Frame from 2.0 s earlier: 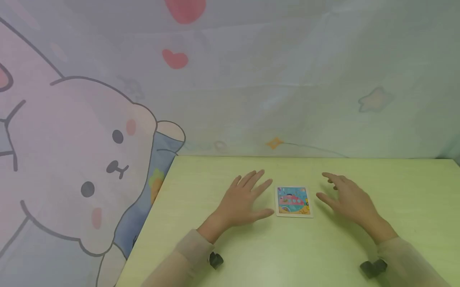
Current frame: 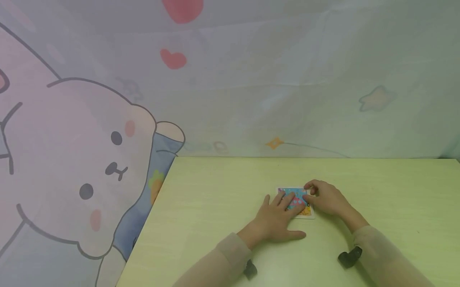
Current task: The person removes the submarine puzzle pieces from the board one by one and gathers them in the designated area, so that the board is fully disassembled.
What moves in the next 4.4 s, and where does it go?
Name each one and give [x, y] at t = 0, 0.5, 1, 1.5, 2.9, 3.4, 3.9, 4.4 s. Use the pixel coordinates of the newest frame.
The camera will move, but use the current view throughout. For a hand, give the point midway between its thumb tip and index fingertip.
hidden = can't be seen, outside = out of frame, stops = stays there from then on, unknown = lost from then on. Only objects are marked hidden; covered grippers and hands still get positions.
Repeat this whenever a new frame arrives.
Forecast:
light blue corner puzzle piece: [303, 193] [303, 192] [303, 192] [309, 190] [354, 195] stops
right hand: [298, 189] [298, 189] [298, 187] [305, 183] [345, 187] [346, 186] [330, 185] [300, 186]

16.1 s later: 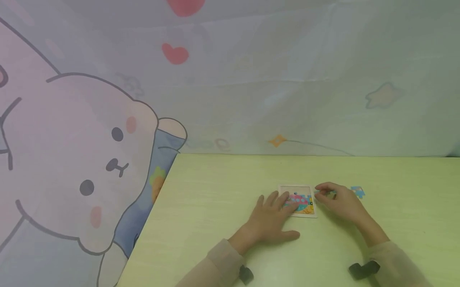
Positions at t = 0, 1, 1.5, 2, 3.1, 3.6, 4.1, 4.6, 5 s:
pink, blue and yellow puzzle piece: [306, 200] [306, 200] [305, 199] [306, 200] [327, 197] [351, 201] [361, 202] stops
right hand: [308, 189] [301, 196] [302, 194] [303, 193] [324, 192] [346, 196] [354, 197] [353, 197] [344, 195]

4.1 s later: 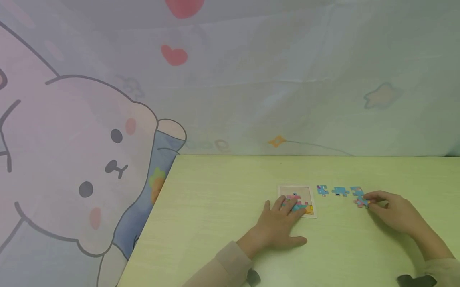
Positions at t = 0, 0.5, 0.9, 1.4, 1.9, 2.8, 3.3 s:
right hand: [354, 197] [353, 197] [343, 195] [312, 194] [293, 192] stops

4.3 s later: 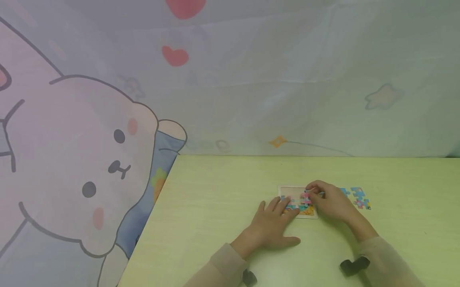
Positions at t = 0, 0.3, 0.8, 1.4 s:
pink four-tab puzzle piece: [306, 198] [318, 198] [338, 194] [340, 190]
right hand: [300, 188] [312, 188] [330, 183] [331, 181]

